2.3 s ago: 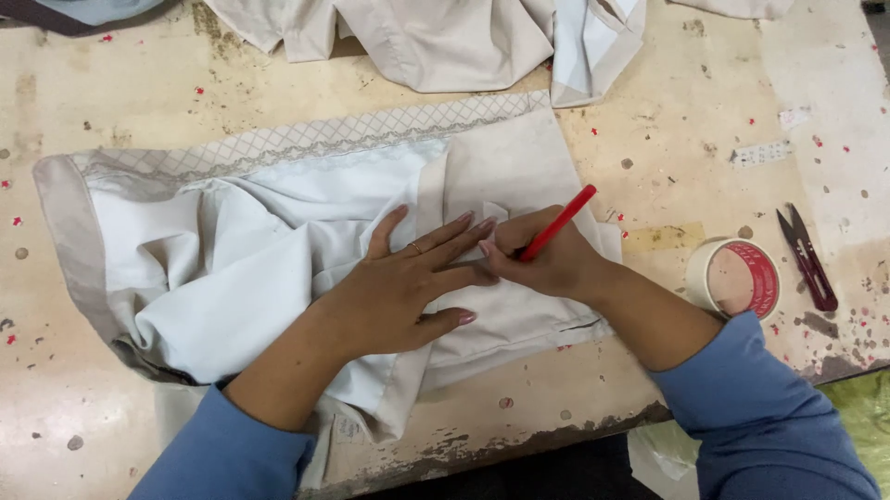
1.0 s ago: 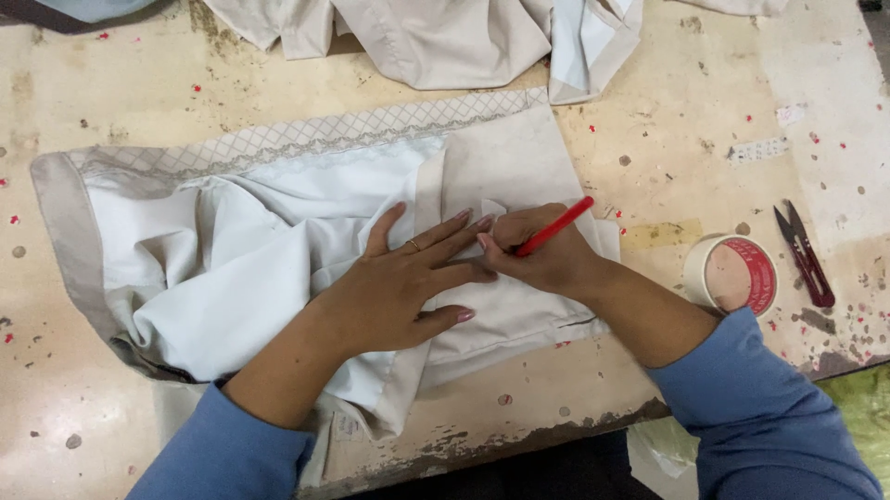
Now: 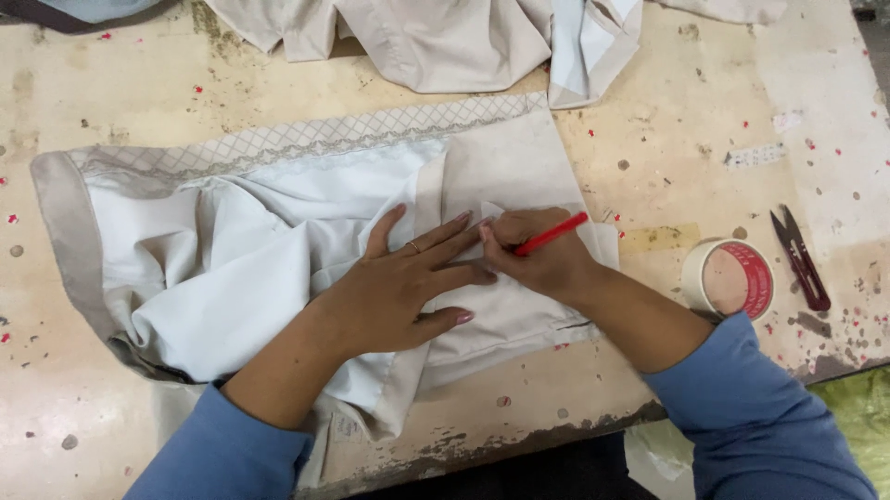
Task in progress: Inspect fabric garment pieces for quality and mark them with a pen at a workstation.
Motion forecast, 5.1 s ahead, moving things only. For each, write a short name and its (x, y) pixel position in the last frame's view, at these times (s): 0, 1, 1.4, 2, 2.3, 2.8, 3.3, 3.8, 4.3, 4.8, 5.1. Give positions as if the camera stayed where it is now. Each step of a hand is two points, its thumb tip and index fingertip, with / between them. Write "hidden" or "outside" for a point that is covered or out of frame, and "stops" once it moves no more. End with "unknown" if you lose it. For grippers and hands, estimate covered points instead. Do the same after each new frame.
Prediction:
red pen: (551, 235) (554, 214) (555, 212) (558, 212) (557, 215) (559, 212) (561, 182) (555, 193) (557, 196) stops
right hand: (480, 235)/(517, 262) (481, 235)/(515, 257) (484, 226)/(515, 252) (490, 224)/(521, 248) (487, 226)/(517, 251) (489, 220)/(519, 243) (487, 206)/(523, 232) (483, 212)/(516, 236) (487, 206)/(518, 234) (492, 206)/(523, 232) (493, 202)/(524, 229)

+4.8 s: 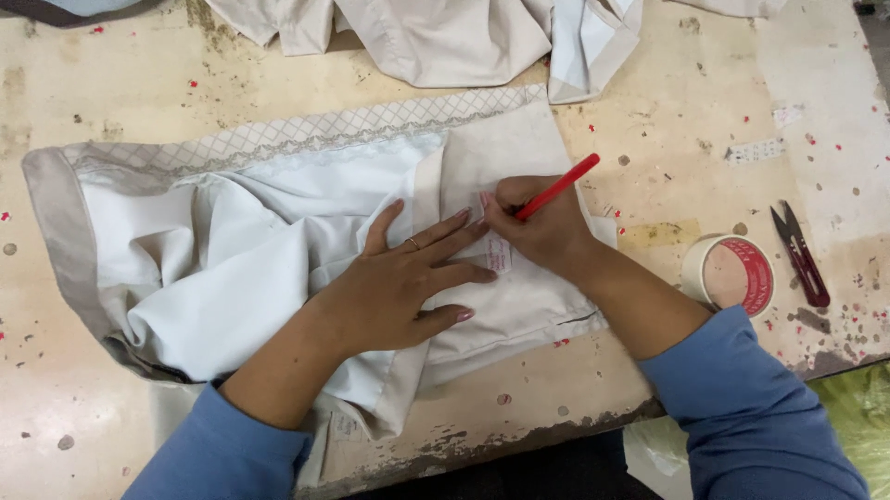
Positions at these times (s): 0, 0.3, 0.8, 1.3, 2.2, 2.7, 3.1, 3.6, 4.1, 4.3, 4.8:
red pen: (558, 187) (558, 190) (560, 208) (558, 217) (561, 214) (556, 219) (560, 215) (566, 209) (668, 108) (682, 154) (691, 176)
left hand: (465, 315)/(483, 285) (465, 313)/(483, 284) (464, 310)/(489, 277) (465, 309)/(489, 278) (465, 310)/(488, 279) (466, 307)/(491, 277) (466, 310)/(491, 277) (464, 311)/(489, 280) (465, 305)/(487, 279) (467, 310)/(491, 283) (482, 325)/(494, 270)
right hand: (487, 201)/(518, 227) (488, 197)/(519, 224) (481, 234)/(523, 256) (482, 233)/(523, 255) (481, 225)/(522, 254) (485, 221)/(532, 245) (487, 218)/(532, 245) (487, 217)/(533, 244) (637, 143)/(664, 135) (652, 168)/(691, 158) (496, 231)/(500, 215)

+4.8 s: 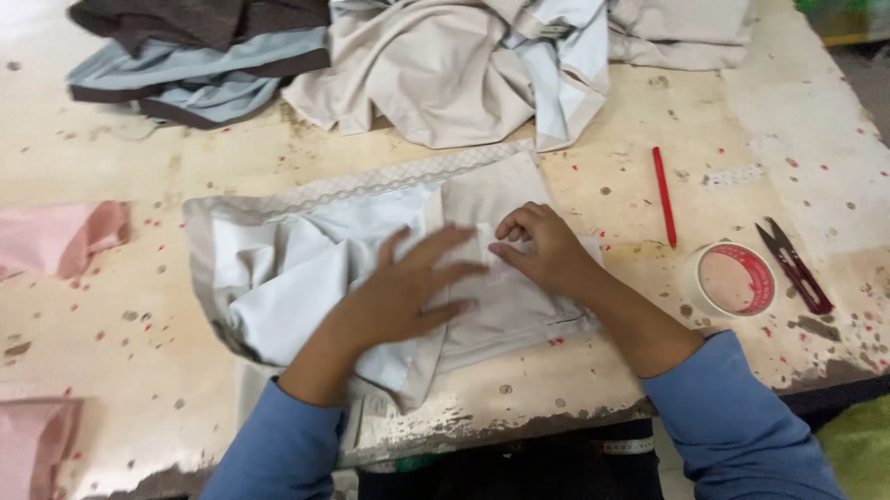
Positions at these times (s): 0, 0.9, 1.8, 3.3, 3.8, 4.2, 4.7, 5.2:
beige shirt with embroidered placket: (389, 271) (435, 280) (428, 286) (436, 285) (446, 293) stops
left hand: (472, 311)/(482, 272) (371, 327)/(378, 297) (373, 348)/(367, 302) (385, 368)/(391, 330) (410, 393)/(424, 354) (417, 395)/(429, 356) (401, 380)/(422, 356) (386, 363)/(412, 356)
right hand: (496, 251)/(500, 239) (549, 197)/(547, 185) (406, 329)/(394, 324) (421, 329)/(403, 345) (437, 379)/(423, 382) (415, 384)/(418, 375) (409, 376)/(407, 335) (400, 378)/(397, 322)

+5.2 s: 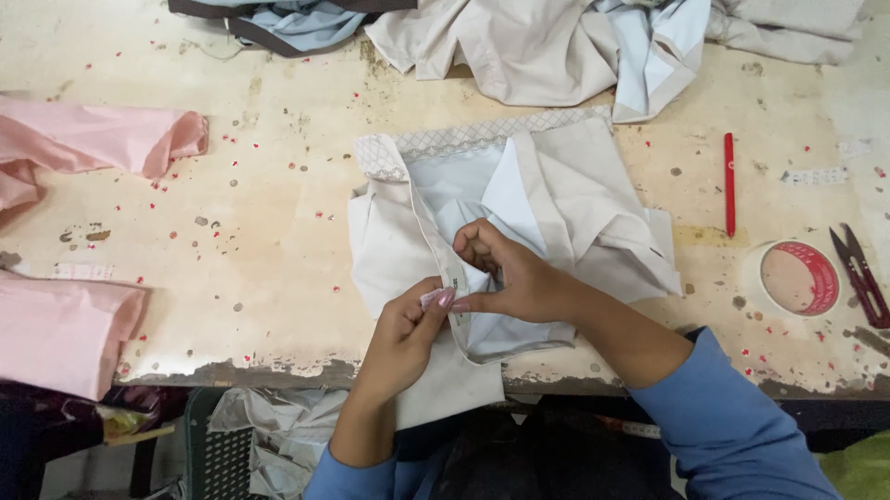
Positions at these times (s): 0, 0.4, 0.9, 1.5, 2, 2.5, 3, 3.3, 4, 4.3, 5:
beige shirt with embroidered placket: (506, 236) (507, 233) (507, 233) (454, 243) (445, 255) (427, 224) (423, 235) (473, 257) (508, 173) (510, 219) (545, 199)
left hand: (436, 297)/(459, 296) (444, 303)/(462, 292) (452, 300)/(464, 285) (219, 246)/(215, 249) (312, 325)/(265, 321) (239, 185)/(204, 172) (287, 242)/(241, 250) (290, 215)/(269, 243) (265, 236)/(211, 182) (362, 296)/(305, 239) (361, 252)/(377, 227)
right hand: (452, 309)/(456, 257) (456, 282)/(468, 279) (456, 281)/(469, 277) (572, 213)/(569, 181) (497, 410)/(451, 365) (443, 317)/(422, 280) (589, 301)/(570, 263) (692, 281)/(682, 248) unknown

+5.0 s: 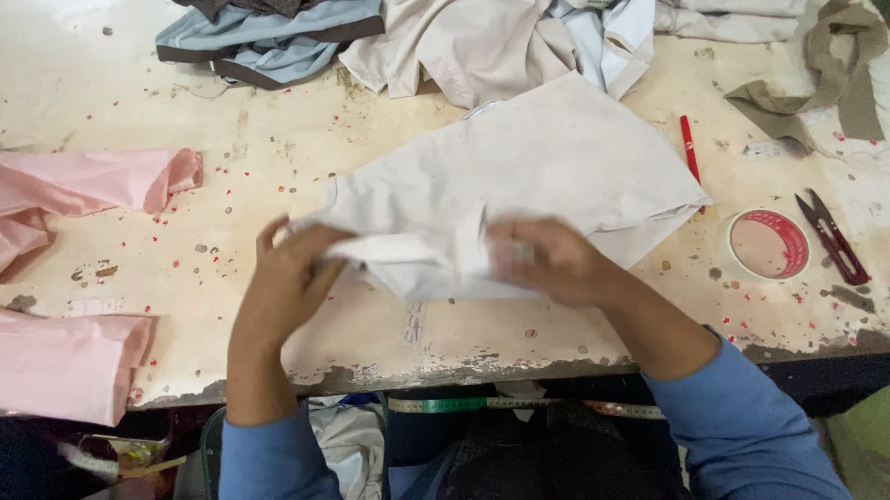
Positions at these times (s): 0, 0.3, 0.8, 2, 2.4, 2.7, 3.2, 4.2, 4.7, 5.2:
beige shirt with embroidered placket: (508, 194) (513, 182) (496, 313) (499, 313) (466, 118) (487, 265) (485, 266) (459, 251) (754, 129) outside
left hand: (346, 262)/(359, 237) (343, 158)/(358, 163) (349, 237)/(343, 271) (404, 268)/(384, 244) (238, 144)/(238, 150) (349, 305)/(345, 313) (364, 333)/(358, 338) (396, 285)/(386, 289) (468, 165)/(475, 161) (489, 182)/(488, 171)
right hand: (504, 260)/(487, 252) (520, 260)/(523, 207) (609, 238)/(609, 222) (620, 277)/(612, 266) (750, 150)/(730, 150) (651, 343)/(616, 308) (656, 354)/(623, 315) (438, 348)/(423, 272) (796, 103)/(866, 46) unknown

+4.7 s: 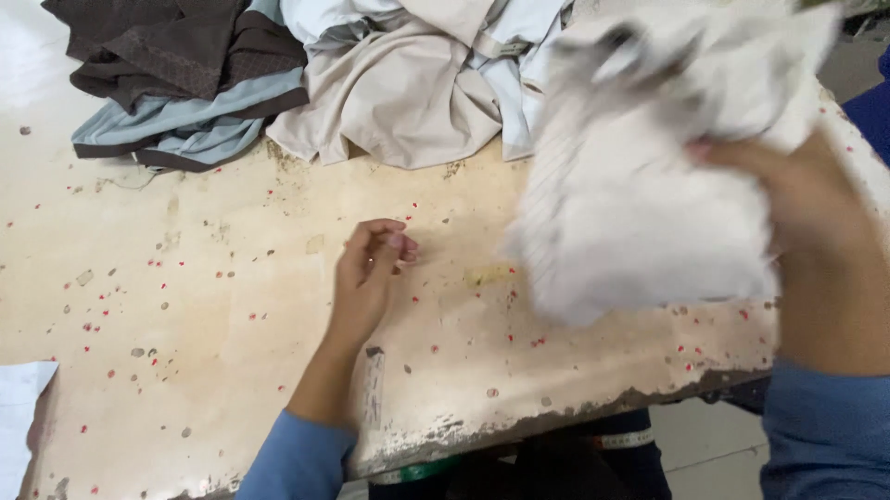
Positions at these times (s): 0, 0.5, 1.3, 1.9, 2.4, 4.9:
red pen: (625, 192) (625, 192) (625, 192) (625, 192) (622, 172) (731, 166)
beige shirt with embroidered placket: (661, 174) outside outside outside hidden hidden
beige shirt with pale lining: (424, 11) (424, 11) (424, 11) (383, 230) (369, 299) (328, 106)
left hand: (394, 238)/(401, 231) (425, 243)/(423, 231) (362, 222)/(363, 216) (305, 233)/(257, 208) (173, 291)/(212, 266) (75, 322)/(123, 229)

